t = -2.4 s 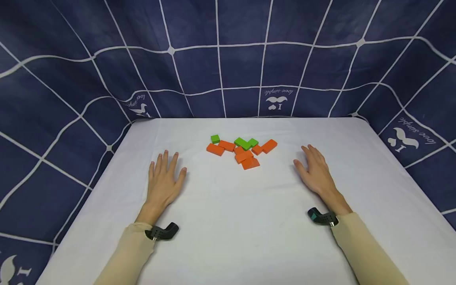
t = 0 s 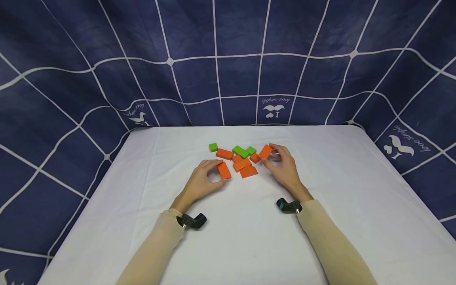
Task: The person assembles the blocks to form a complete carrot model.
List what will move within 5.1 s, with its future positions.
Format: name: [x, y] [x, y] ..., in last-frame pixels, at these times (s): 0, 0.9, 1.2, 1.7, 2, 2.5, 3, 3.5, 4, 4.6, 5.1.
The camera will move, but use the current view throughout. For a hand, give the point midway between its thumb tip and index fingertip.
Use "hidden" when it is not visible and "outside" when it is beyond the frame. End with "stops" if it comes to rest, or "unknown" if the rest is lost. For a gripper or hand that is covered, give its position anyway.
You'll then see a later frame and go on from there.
orange rectangular block: [224, 170] [228, 187] stops
orange rectangular block: [266, 152] [242, 186] [236, 187] stops
orange rectangular block: [242, 165] [242, 165] [242, 165] [242, 165] [242, 165] [242, 165] [241, 162] [243, 164] [245, 165] [248, 176] [245, 184]
small orange square block: [255, 158] [255, 158] [255, 158] [255, 158] [255, 158] [258, 153] [262, 147] stops
orange triangular block: [249, 172] [249, 172] [249, 172] [249, 172] [249, 167] [252, 167] [256, 154] stops
left hand: [221, 172] [227, 190] stops
right hand: [265, 153] [238, 188] [234, 190] [233, 188] [236, 180] [244, 169] [241, 165] [240, 166] [240, 167] [244, 177] [241, 187]

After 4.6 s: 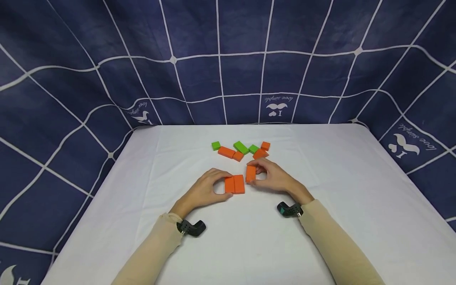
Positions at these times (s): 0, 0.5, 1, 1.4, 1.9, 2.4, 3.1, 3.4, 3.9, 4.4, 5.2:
orange rectangular block: [229, 185] [229, 185] [226, 179] stops
orange rectangular block: [239, 184] [238, 184] [235, 178] stops
orange rectangular block: [251, 174] [248, 183] [245, 177] stops
small orange square block: [238, 156] [238, 156] [238, 156] [238, 156] [238, 156] [237, 156] [245, 158] [245, 159] [237, 176] [234, 189] [233, 190]
left hand: [229, 188] [229, 187] [226, 180] stops
right hand: [247, 175] [244, 186] [242, 180] [242, 179] [242, 174] [237, 160] [245, 160] [245, 160] [237, 177] [233, 190] [232, 194]

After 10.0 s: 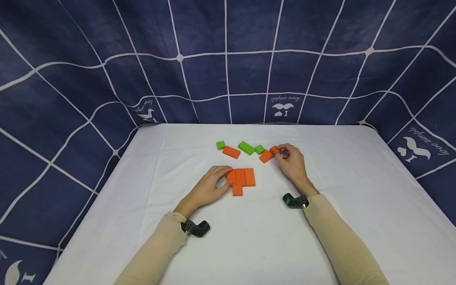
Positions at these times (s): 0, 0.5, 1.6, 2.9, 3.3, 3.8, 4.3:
small orange square block: [274, 150] [274, 151] [269, 153] [269, 153] [268, 154] [266, 156] [265, 160]
right hand: [275, 151] [274, 152] [271, 153] [271, 154] [270, 155] [267, 158] [264, 161]

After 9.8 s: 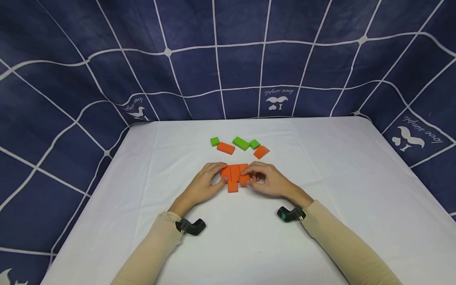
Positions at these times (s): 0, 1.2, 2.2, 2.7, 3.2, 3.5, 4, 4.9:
right hand: [244, 181] [240, 190] [245, 171] [251, 159] [244, 159] [236, 161] [232, 159] [230, 157]

